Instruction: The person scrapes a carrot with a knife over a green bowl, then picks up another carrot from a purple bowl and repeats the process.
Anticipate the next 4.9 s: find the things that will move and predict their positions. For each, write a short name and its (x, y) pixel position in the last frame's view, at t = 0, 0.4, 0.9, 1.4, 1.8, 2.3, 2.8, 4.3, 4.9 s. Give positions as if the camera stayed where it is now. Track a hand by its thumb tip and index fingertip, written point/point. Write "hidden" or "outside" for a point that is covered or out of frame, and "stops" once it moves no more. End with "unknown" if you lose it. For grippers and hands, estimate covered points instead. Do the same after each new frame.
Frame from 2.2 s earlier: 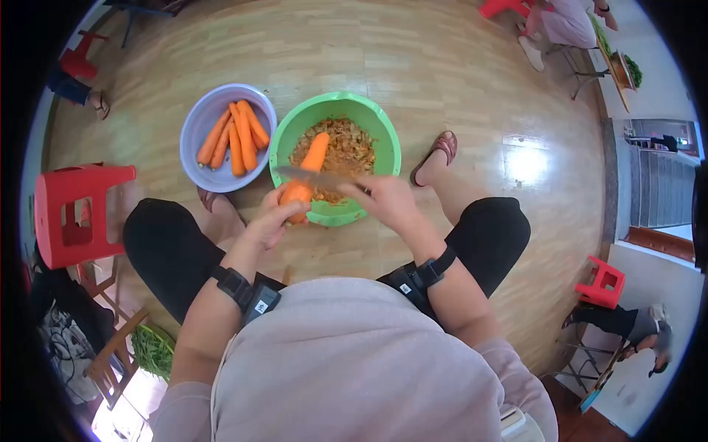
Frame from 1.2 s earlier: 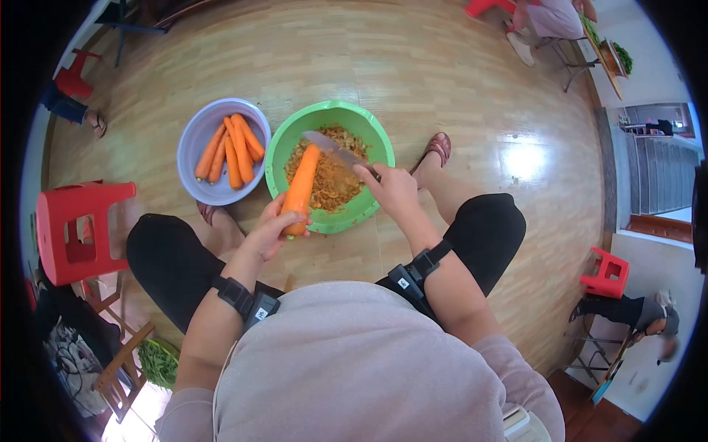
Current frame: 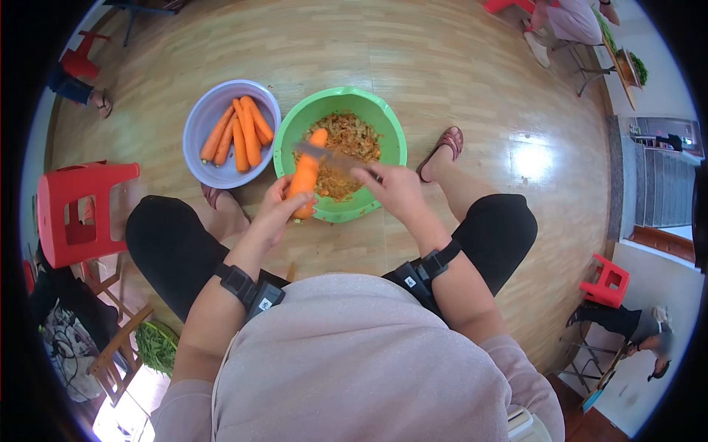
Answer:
kitchen knife: (337, 160) (361, 142) (368, 140) (373, 141) (371, 143) (317, 184) (340, 156) (349, 145) (366, 136)
left hand: (312, 194)/(307, 179) (312, 199)/(308, 179) (311, 204)/(311, 181) (311, 208)/(306, 178) (311, 208)/(307, 173) (305, 196)/(305, 177) (305, 196)/(307, 177) (283, 170)/(304, 175) (292, 174)/(304, 179)
right hand: (355, 175)/(369, 181) (375, 161)/(390, 169) (382, 156)/(396, 167) (386, 156)/(399, 168) (384, 158)/(398, 167) (338, 194)/(357, 196) (355, 170)/(371, 176) (361, 164)/(376, 169) (376, 155)/(391, 164)

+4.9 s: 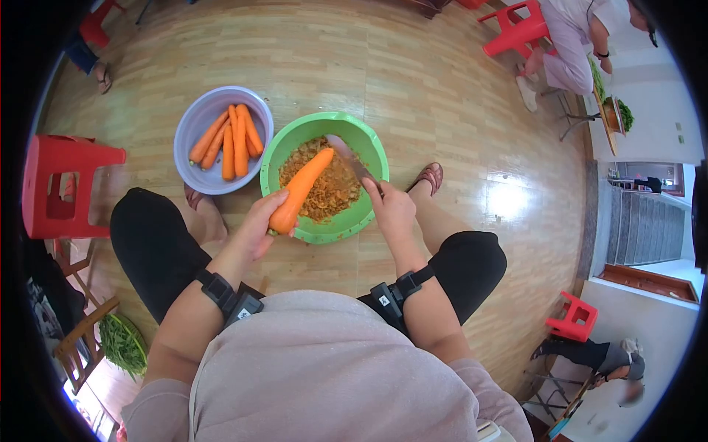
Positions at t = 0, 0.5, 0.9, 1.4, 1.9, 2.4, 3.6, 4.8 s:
kitchen knife: (356, 165) (331, 179) (308, 202) (320, 190) (347, 168) (348, 170) (354, 167) (367, 158)
left hand: (284, 192)/(294, 198) (280, 191)/(296, 198) (273, 189)/(289, 194) (279, 189)/(294, 197) (296, 201)/(295, 195) (300, 217)/(293, 191) (298, 211)/(296, 194) (289, 204)/(304, 208)
right hand: (364, 184)/(377, 194) (340, 197)/(353, 203) (327, 208)/(341, 212) (337, 200)/(349, 203) (358, 186)/(371, 197) (359, 187)/(369, 197) (363, 183)/(377, 197) (368, 178)/(372, 190)

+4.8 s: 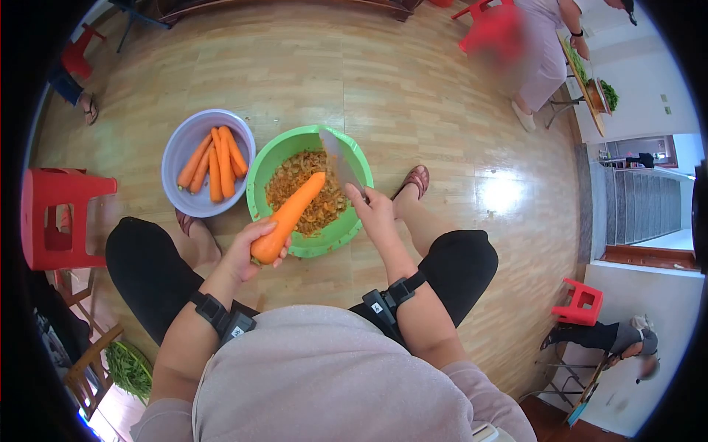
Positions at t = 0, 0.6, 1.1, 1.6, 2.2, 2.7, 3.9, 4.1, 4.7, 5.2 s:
large orange carrot: (288, 217) (293, 223) (295, 223) (281, 200) (281, 205) (278, 207) (288, 206) (284, 212) stops
kitchen knife: (345, 168) (331, 185) (334, 180) (293, 214) (306, 197) (310, 196) (327, 183) (309, 195) (319, 188) (322, 185)
left hand: (271, 221)/(286, 224) (280, 227)/(295, 231) (294, 247)/(290, 228) (281, 225)/(278, 214) (278, 224)/(280, 215) (277, 233)/(271, 217) (281, 231)/(286, 220) (284, 237)/(286, 224) (286, 248)/(285, 227) (281, 246)/(280, 224)
right hand: (347, 188)/(353, 199) (320, 198)/(321, 199) (323, 196)/(326, 204) (309, 223)/(327, 227) (320, 209)/(336, 216) (325, 208)/(343, 216) (338, 198)/(343, 206) (323, 209)/(331, 216) (329, 203)/(345, 212) (334, 200)/(351, 209)

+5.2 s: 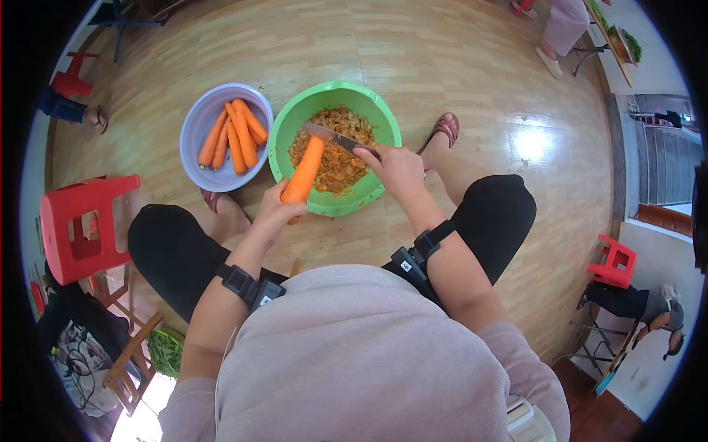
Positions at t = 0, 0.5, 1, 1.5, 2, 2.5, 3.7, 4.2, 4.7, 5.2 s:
large orange carrot: (304, 175) (310, 173) (311, 175) (292, 168) (295, 165) (303, 172) (312, 179) (330, 179) (365, 160) (386, 148)
kitchen knife: (343, 140) (359, 138) (358, 142) (328, 155) (308, 182) (335, 144) (354, 138) (364, 143) (408, 133) (439, 136)
left hand: (306, 208)/(303, 186) (305, 214)/(305, 190) (306, 213)/(300, 191) (298, 194)/(297, 183) (297, 193)/(302, 185) (298, 203)/(310, 190) (296, 215)/(314, 204) (331, 222)/(327, 189) (327, 191)/(321, 167) (325, 183)/(321, 164)
right hand: (357, 154)/(377, 162) (368, 149)/(387, 159) (367, 151)/(387, 161) (345, 167)/(358, 169) (326, 189)/(345, 189) (349, 157)/(367, 166) (366, 150)/(378, 160) (347, 158)/(348, 153) (383, 141)/(389, 143) (417, 134)/(418, 134)

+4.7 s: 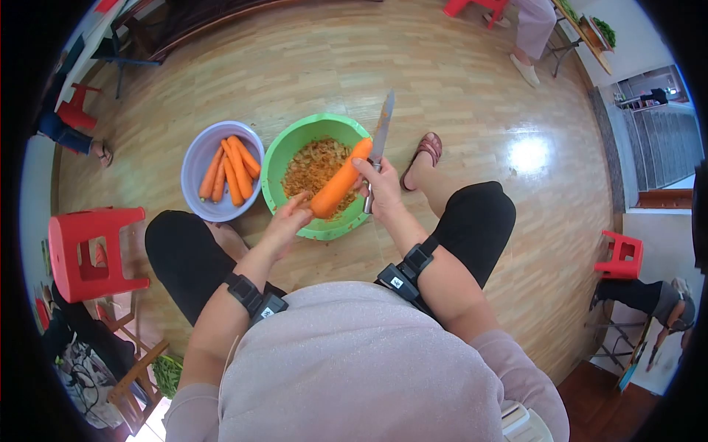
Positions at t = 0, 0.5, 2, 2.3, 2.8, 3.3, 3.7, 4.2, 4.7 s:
large orange carrot: (342, 179) (359, 166) (291, 209) stops
kitchen knife: (378, 150) (405, 150) (298, 176) (323, 163) (322, 165) (309, 173) (292, 193) (300, 177) (311, 163)
right hand: (356, 160)/(363, 162) (384, 150)/(388, 151) (316, 187)/(332, 187) (335, 176)/(349, 180) (335, 177)/(350, 181) (322, 184)/(337, 185) (307, 200)/(325, 200) (315, 186)/(332, 190) (324, 177)/(338, 183)

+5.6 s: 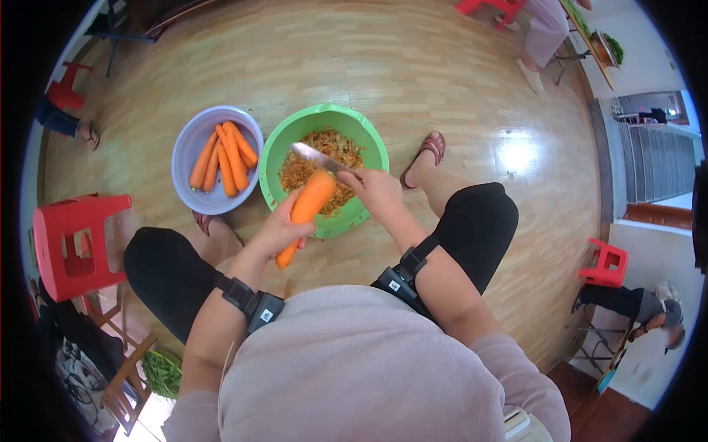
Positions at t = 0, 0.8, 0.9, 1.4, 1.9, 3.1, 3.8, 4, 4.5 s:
kitchen knife: (329, 162) (323, 151) (316, 160) (322, 159) (320, 158) (306, 178) (320, 164) stops
right hand: (341, 175)/(354, 183) (339, 168)/(350, 178) (333, 174)/(347, 183) (336, 172)/(353, 179) (335, 173)/(346, 178) (323, 189)/(340, 191) (332, 178)/(351, 184) stops

